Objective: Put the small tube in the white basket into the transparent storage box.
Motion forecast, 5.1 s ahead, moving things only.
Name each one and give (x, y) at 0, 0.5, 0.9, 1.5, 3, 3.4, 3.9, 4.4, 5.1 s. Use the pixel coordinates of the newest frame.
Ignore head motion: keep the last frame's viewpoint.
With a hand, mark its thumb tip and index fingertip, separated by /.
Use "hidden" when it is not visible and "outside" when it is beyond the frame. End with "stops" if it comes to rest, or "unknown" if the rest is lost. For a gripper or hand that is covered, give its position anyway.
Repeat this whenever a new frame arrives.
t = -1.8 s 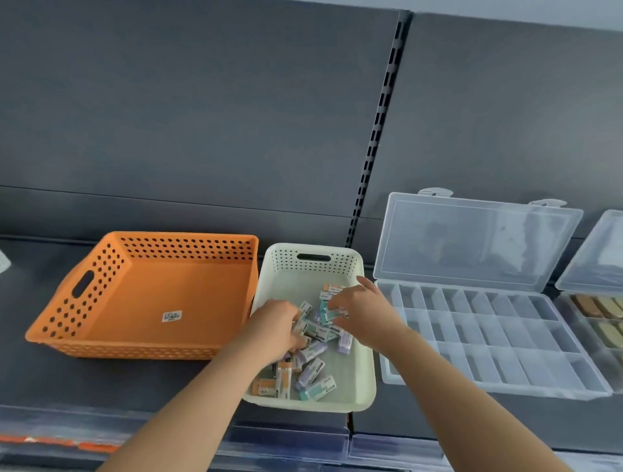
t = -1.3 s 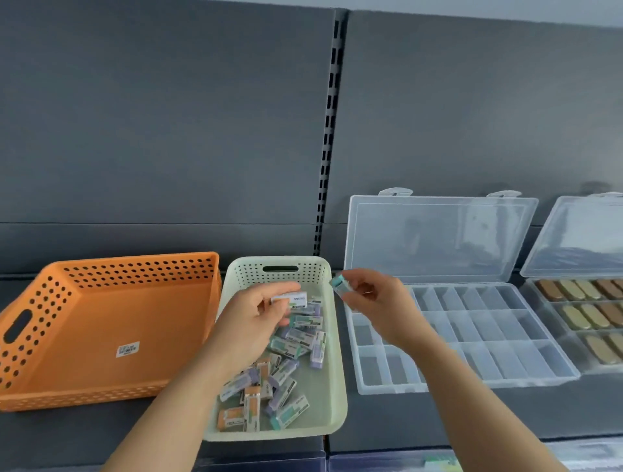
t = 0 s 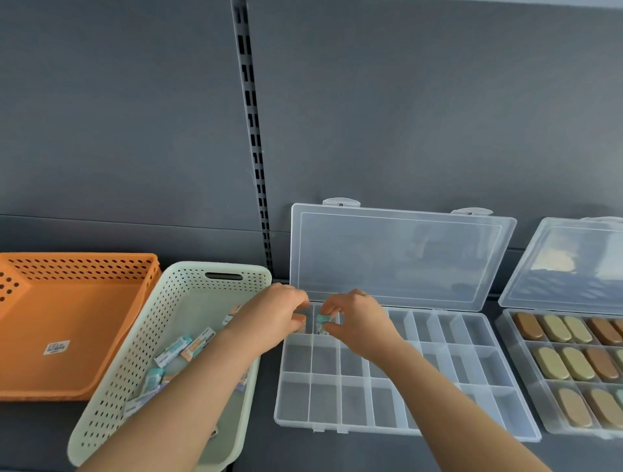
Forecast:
small purple-capped tube: hidden (243, 322) (226, 317) (133, 307) (356, 326) stops
small orange-capped tube: hidden (250, 310) (250, 310) (241, 308) (378, 328) stops
small teal-capped tube: hidden hidden hidden hidden hidden hidden (199, 334) (148, 329) (366, 303)
small teal-capped tube: hidden hidden hidden (236, 329) (236, 329) (236, 329) (236, 329) (232, 327) (421, 299)
left hand: (306, 314)/(308, 303) (226, 322)/(234, 304) (219, 322)/(221, 303) (131, 324)/(137, 294) (368, 319)/(355, 303) (291, 314)/(290, 301) (193, 340)/(200, 325) (146, 342)/(145, 321) (358, 304)/(363, 292)
right hand: (323, 319)/(320, 309) (272, 302)/(267, 288) (247, 298)/(243, 291) (233, 300)/(234, 309) (376, 320)/(377, 317) (362, 311)/(357, 290) (238, 311)/(233, 301) (226, 330)/(224, 315) (427, 302)/(423, 291)

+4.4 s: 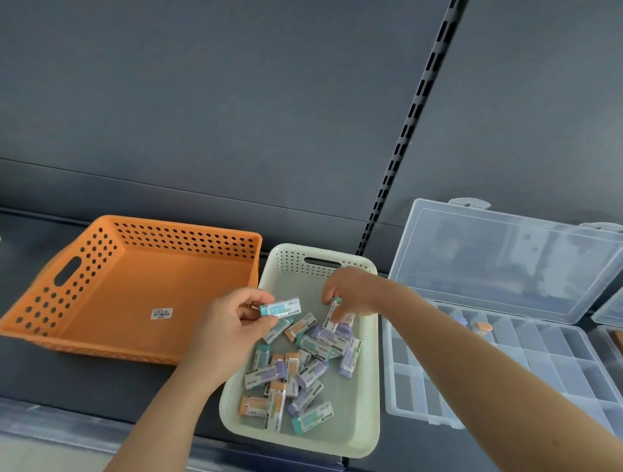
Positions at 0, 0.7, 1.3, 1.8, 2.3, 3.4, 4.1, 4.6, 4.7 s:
small teal-capped tube: (280, 308) (500, 308) (507, 332) (511, 333) hidden (505, 332) stops
small teal-capped tube: (333, 313) (543, 309) (550, 332) (528, 337) stops
small purple-capped tube: hidden hidden hidden hidden hidden (301, 324) (545, 320) (552, 339) (552, 338)
small purple-capped tube: hidden hidden hidden hidden hidden (344, 326) (580, 305) (606, 334) (594, 335)
left hand: (276, 321)/(277, 301) (486, 307)/(498, 296) (508, 332)/(514, 321) (508, 332)/(509, 314) (423, 320)/(421, 295) (291, 318)/(298, 316) (540, 314)/(551, 306) (560, 337)/(563, 334) (560, 337)/(563, 333)
right hand: (329, 315)/(322, 300) (552, 313)/(548, 302) (557, 331)/(551, 319) (529, 335)/(516, 324) (471, 313)/(458, 295) (342, 325)/(335, 320) (582, 297)/(590, 293) (610, 328)/(616, 327) (600, 329)/(600, 327)

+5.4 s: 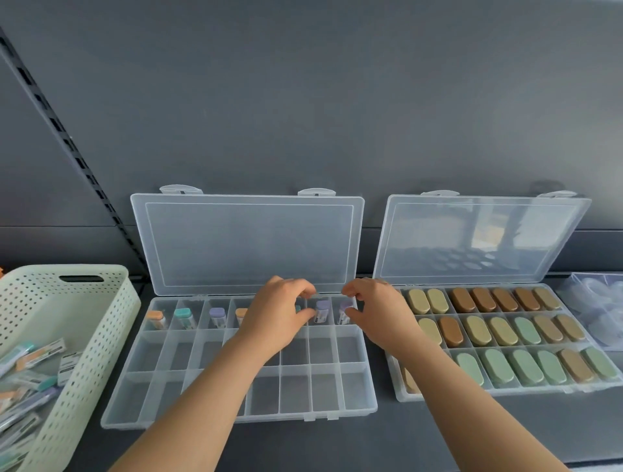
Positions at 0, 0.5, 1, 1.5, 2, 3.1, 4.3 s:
small orange-capped tube: (41, 354) (41, 352) (41, 350) outside (123, 342) (139, 353) (139, 353)
small purple-capped tube: (70, 359) (70, 359) (70, 359) (66, 355) (166, 306) (169, 355) (169, 355)
small teal-capped tube: (15, 358) (15, 358) (15, 358) (15, 358) (15, 358) hidden outside
small teal-capped tube: hidden hidden (10, 384) (10, 384) (10, 384) hidden (7, 344)
left hand: (315, 307)/(315, 289) (99, 324)/(104, 301) (35, 351)/(47, 338) outside (122, 334)/(134, 317) (65, 340)/(76, 315) outside
right hand: (345, 304)/(341, 288) (158, 304)/(154, 288) (63, 335)/(62, 326) (76, 349)/(77, 346) (178, 308)/(160, 303) (149, 336)/(151, 315) (9, 344)/(11, 336)

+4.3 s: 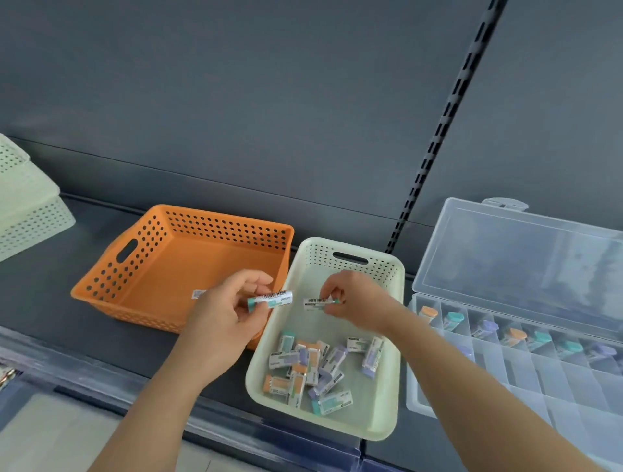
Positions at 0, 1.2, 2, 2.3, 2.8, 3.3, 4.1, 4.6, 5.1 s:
small teal-capped tube: (270, 301) (494, 362) hidden hidden (498, 364) stops
small teal-capped tube: (322, 304) (534, 371) (530, 372) stops
small teal-capped tube: (357, 346) hidden hidden (355, 342) (292, 313) (307, 294) (558, 378) (556, 381) hidden
small purple-capped tube: (333, 360) hidden hidden hidden hidden (357, 344) outside (588, 393) (588, 393)
left hand: (265, 307)/(276, 283) (507, 360)/(504, 335) (366, 342)/(364, 313) (359, 346)/(362, 335) (287, 319)/(291, 308) (312, 300)/(321, 281) (574, 377)/(571, 366) (575, 381)/(566, 357) (525, 367)/(519, 344)
right hand: (324, 304)/(320, 297) (534, 365)/(521, 354) (440, 330)/(428, 312) (398, 320)/(387, 308) (330, 359)/(329, 338) (358, 340)/(358, 323) outside (593, 378)/(577, 375) (562, 359)/(545, 336)

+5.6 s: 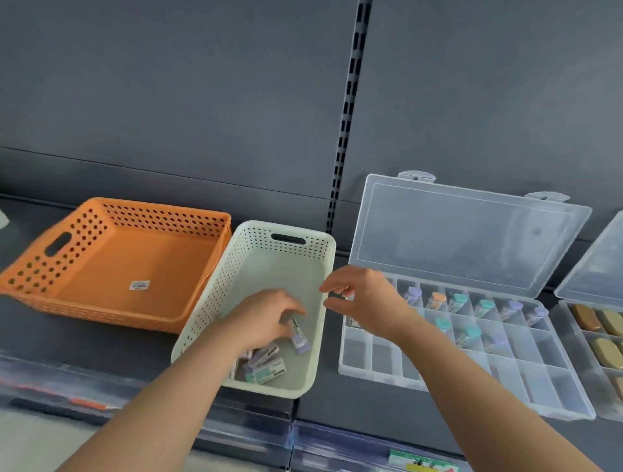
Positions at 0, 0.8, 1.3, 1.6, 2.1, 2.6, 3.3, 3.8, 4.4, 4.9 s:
small purple-capped tube: (298, 336) (204, 295) (243, 287) (392, 288) (528, 337) (523, 346) stops
small orange-capped tube: hidden (253, 330) (290, 304) (457, 297) (590, 336) (563, 349) (557, 351) stops
small orange-capped tube: hidden hidden (254, 327) (254, 327) (254, 327) (254, 327) (254, 327) (254, 327) (231, 307) (194, 295)
small purple-capped tube: (263, 355) (263, 355) (263, 355) (263, 355) (263, 355) (263, 355) (263, 355) (263, 355) (263, 355) (267, 329)
left hand: (296, 330)/(308, 309) (200, 301)/(204, 293) (247, 292)/(248, 270) (395, 285)/(407, 283) (543, 338)/(544, 331) (541, 341)/(535, 328) (488, 332)/(483, 312) (263, 323)/(266, 294) (241, 314)/(238, 303) (200, 296)/(210, 283)
right hand: (325, 301)/(318, 290) (241, 343)/(240, 315) (298, 298)/(297, 288) (468, 290)/(467, 280) (602, 329)/(595, 317) (565, 339)/(550, 330) (521, 323)/(507, 302) (315, 318)/(306, 301) (268, 339)/(257, 325) (265, 324)/(261, 321)

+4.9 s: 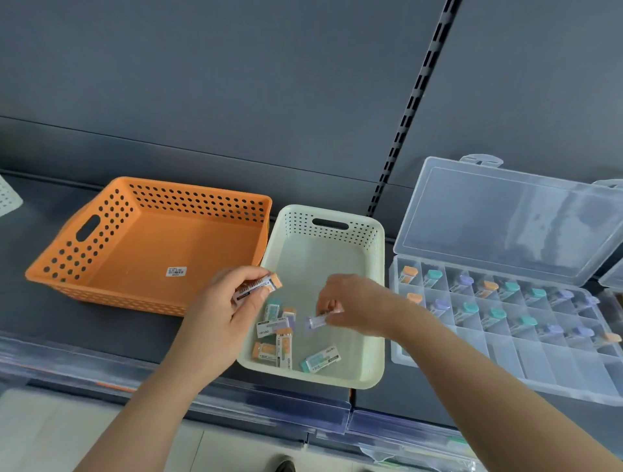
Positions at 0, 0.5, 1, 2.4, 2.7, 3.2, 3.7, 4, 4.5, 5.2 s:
small orange-capped tube: (258, 287) (413, 314) (421, 342) hidden hidden (414, 342) (414, 342) (414, 342) hidden hidden
small purple-capped tube: (322, 319) (471, 306) (466, 330) hidden hidden (444, 347) (444, 347) (444, 347) hidden hidden
small teal-capped tube: (320, 359) hidden hidden (328, 360) (326, 333) (225, 304) (299, 301) (454, 320) (487, 355) (490, 357)
small orange-capped tube: (284, 348) (284, 348) (284, 348) hidden hidden (285, 349) (346, 309) (482, 316) (546, 346) (500, 356)
left hand: (266, 289)/(275, 275) (417, 319)/(427, 319) (436, 326)/(432, 321) (343, 359)/(339, 337) (334, 337)/(332, 327) (234, 305)/(242, 278) (299, 309)/(308, 292) (440, 321)/(453, 300) (485, 352)/(482, 337) (496, 348)/(482, 321)
right hand: (322, 315)/(315, 311) (470, 305)/(473, 284) (470, 331)/(480, 322) (361, 309)/(352, 291) (348, 305)/(339, 292) (281, 341)/(271, 327) (352, 307)/(350, 292) (500, 315)/(498, 308) (567, 340)/(559, 331) (506, 346)/(488, 331)

